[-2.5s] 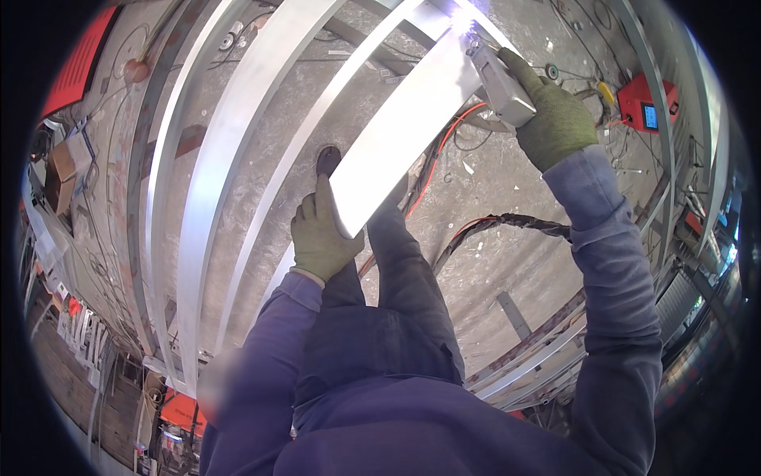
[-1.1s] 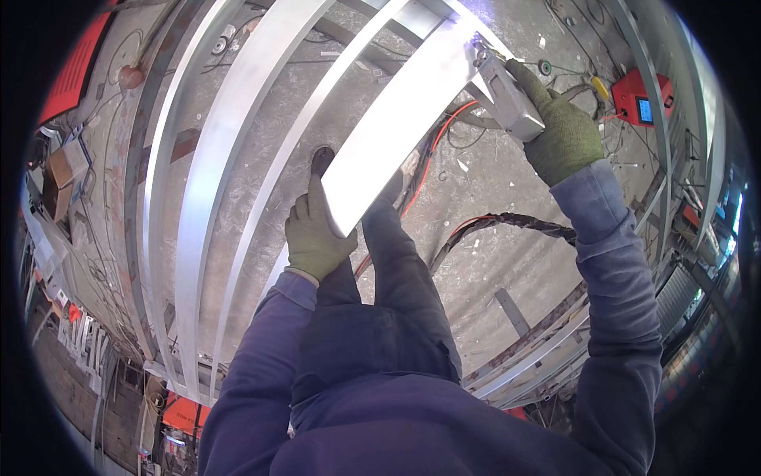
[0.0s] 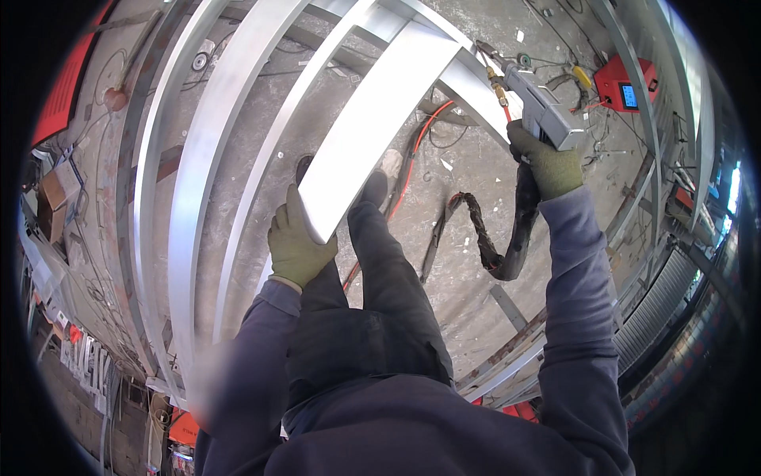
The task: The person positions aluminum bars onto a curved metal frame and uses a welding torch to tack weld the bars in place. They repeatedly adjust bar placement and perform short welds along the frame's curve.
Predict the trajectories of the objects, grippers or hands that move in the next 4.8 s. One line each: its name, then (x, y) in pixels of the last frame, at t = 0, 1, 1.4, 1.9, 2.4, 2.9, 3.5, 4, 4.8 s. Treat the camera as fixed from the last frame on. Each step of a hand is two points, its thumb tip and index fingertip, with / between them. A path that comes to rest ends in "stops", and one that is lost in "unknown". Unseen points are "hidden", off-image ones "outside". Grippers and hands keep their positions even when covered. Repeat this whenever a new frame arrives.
silver handheld welding torch with cable: (537, 107) (531, 130) (543, 146) (504, 165) (489, 175) (489, 216) (501, 201) (563, 178) (555, 165)
left hand: (330, 238)/(287, 185) (330, 234)/(288, 185) (330, 234)/(287, 186) (378, 105)/(396, 91) (375, 80)/(416, 75) (383, 80)/(428, 82) (365, 194)/(310, 148) (342, 210)/(305, 150) (343, 214)/(303, 151)
right hand: (512, 131)/(517, 133) (498, 143)/(500, 131) (516, 150)/(513, 137) (496, 200)/(470, 170) (495, 220)/(457, 174) (489, 318)/(458, 195) (520, 268)/(469, 191) (594, 230)/(552, 169) (581, 212)/(541, 159)

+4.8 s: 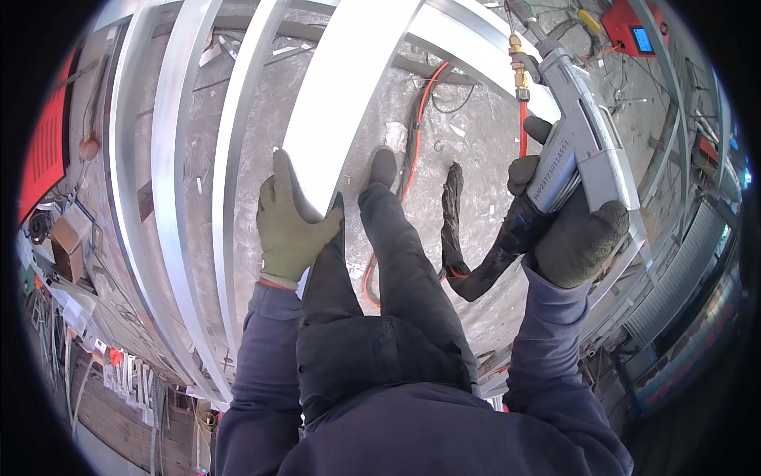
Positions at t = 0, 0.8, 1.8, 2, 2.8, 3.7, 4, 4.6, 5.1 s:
silver handheld welding torch with cable: (583, 129) (487, 53) (438, 6) (434, 3) outside (436, 6) (443, 10) (459, 21) (476, 32)
left hand: (334, 213)/(274, 153) (341, 209)/(284, 149) stops
right hand: (626, 202)/(562, 119) (508, 150)/(501, 22) (444, 63)/outside (432, 56)/outside (421, 42)/outside (432, 64)/outside (440, 73)/outside (454, 84)/outside (471, 100)/(483, 9)

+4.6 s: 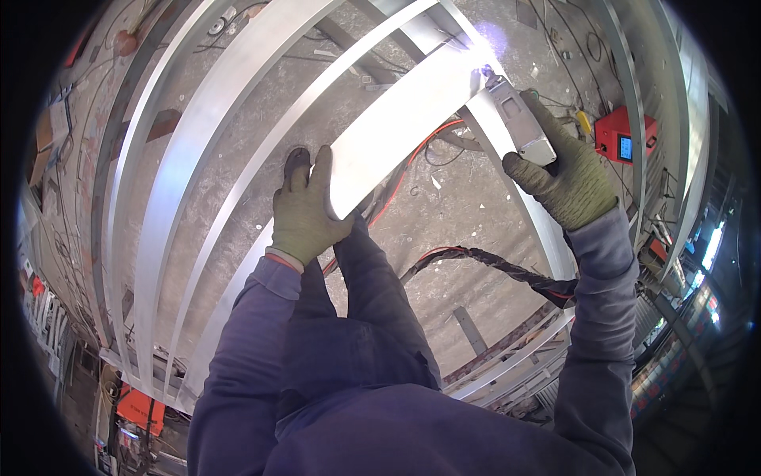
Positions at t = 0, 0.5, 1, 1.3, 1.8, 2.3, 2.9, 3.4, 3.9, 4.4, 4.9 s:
silver handheld welding torch with cable: (517, 119) (524, 131) (530, 138) (531, 143) (562, 205) (499, 271) (489, 281) (482, 277) (482, 276) (476, 283) (493, 293)
left hand: (345, 218)/(321, 148) (343, 218)/(320, 148) (343, 217)/(319, 146) (342, 218)/(318, 146) (344, 212)/(320, 146) (424, 38)/(415, 28) (418, 37)/(414, 28) (413, 32)/(414, 24) (424, 51)/(425, 36) (395, 30)/(384, 34) (385, 77)/(382, 70)
right hand: (501, 160)/(527, 99) (508, 175)/(531, 114) (512, 184)/(540, 116) (516, 187)/(542, 122) (543, 263)/(566, 188) (475, 329)/(507, 257) (461, 332)/(502, 265) (457, 327)/(493, 264) (454, 327)/(498, 268) (451, 334)/(487, 272) (469, 341)/(505, 284)

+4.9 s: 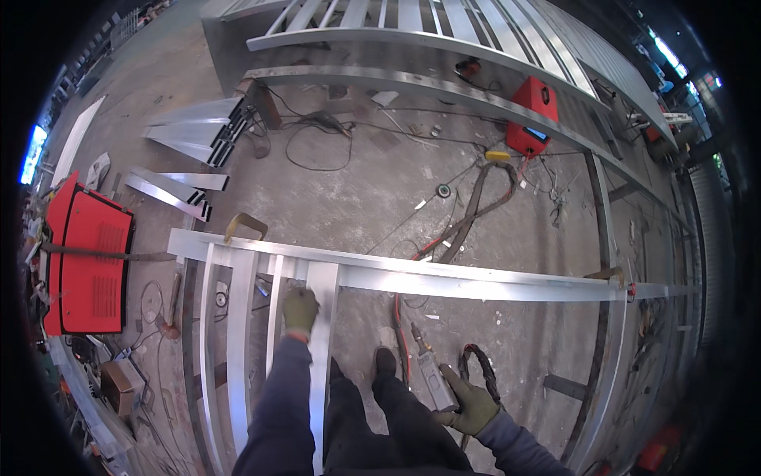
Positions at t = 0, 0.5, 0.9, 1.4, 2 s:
silver handheld welding torch with cable: (434, 380) (358, 405) outside outside outside
left hand: (315, 298)/(312, 294) (414, 453)/(405, 434) outside outside outside
right hand: (432, 419)/(447, 367) (398, 426)/(370, 404) outside unknown

